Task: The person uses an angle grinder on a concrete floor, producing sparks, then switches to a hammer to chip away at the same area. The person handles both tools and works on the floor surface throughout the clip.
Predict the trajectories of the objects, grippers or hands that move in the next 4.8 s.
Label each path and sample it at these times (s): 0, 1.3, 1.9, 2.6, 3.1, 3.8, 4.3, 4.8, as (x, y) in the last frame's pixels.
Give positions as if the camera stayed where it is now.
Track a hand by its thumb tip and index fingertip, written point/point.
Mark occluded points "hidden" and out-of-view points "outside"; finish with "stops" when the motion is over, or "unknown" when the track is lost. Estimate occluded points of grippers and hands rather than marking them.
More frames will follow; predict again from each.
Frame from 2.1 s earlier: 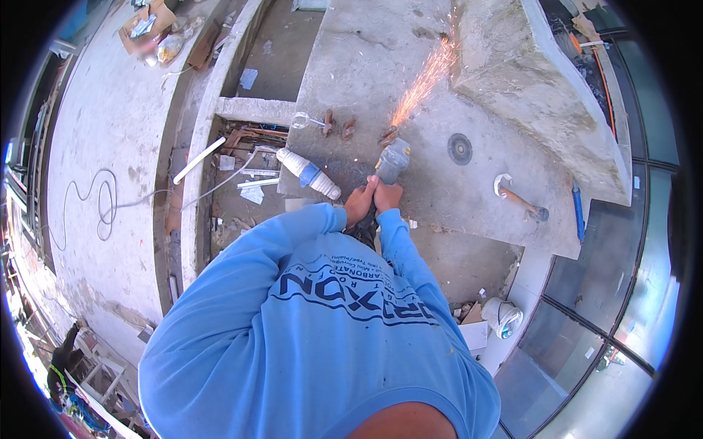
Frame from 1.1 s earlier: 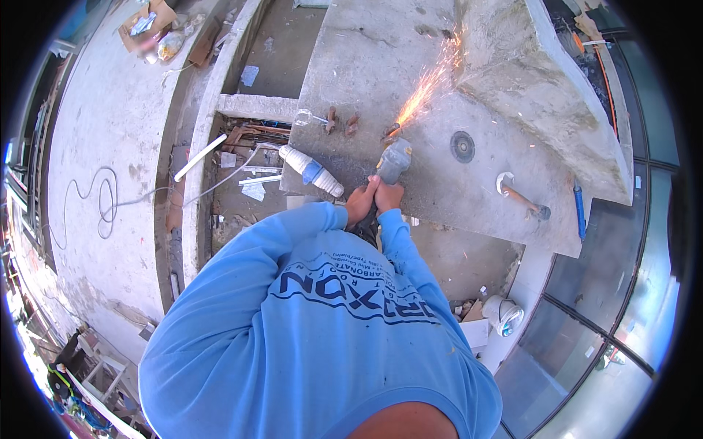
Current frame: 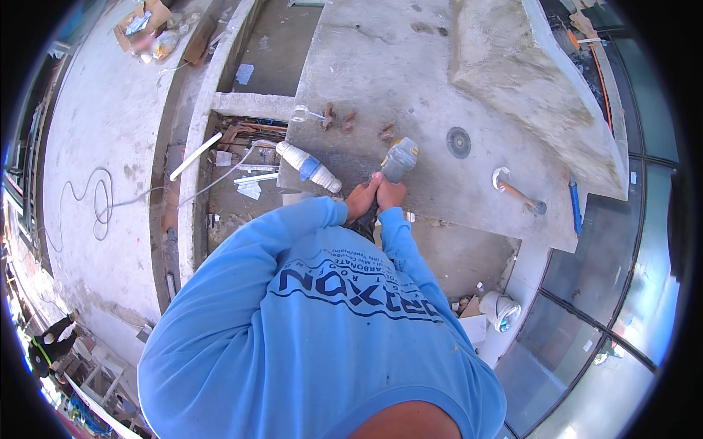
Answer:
grey angle grinder with yellow disc: (395, 166) (347, 171) (353, 165) stops
left hand: (378, 173)/(383, 192) (326, 190)/(343, 195) (337, 178)/(349, 191) (338, 176)/(350, 188) (341, 174)/(355, 188) stops
right hand: (375, 175)/(381, 174) (332, 188)/(350, 182) (339, 179)/(347, 178) (343, 176)/(350, 176) stops

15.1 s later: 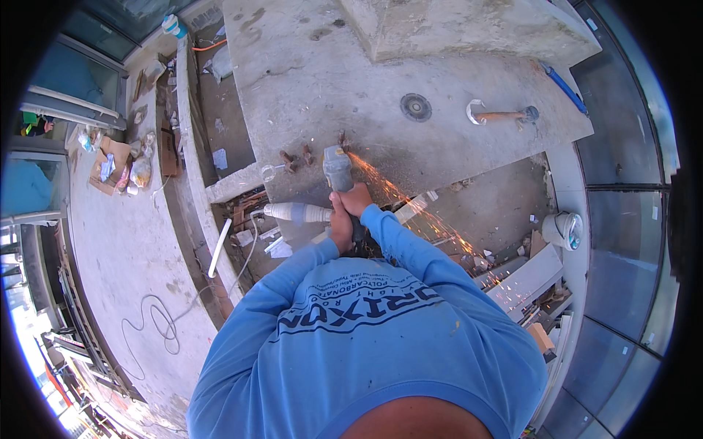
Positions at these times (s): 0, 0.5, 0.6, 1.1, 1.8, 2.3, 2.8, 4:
grey angle grinder with yellow disc: (339, 179) (341, 180) (343, 181) (349, 184) (434, 168) (451, 145) (406, 126) (391, 120)
left hand: (330, 196)/(356, 206) (332, 196)/(356, 204) (333, 196)/(357, 204) (344, 200)/(365, 213) (430, 225)/(417, 205) (435, 196)/(421, 186) (399, 167)/(379, 159) (431, 158)/(419, 137)
right hand: (334, 196)/(343, 195) (335, 197)/(346, 195) (336, 197)/(346, 195) (344, 202)/(349, 200) (426, 168)/(425, 167) (437, 145)/(429, 143) (433, 184)/(436, 177) (503, 231)/(507, 228)

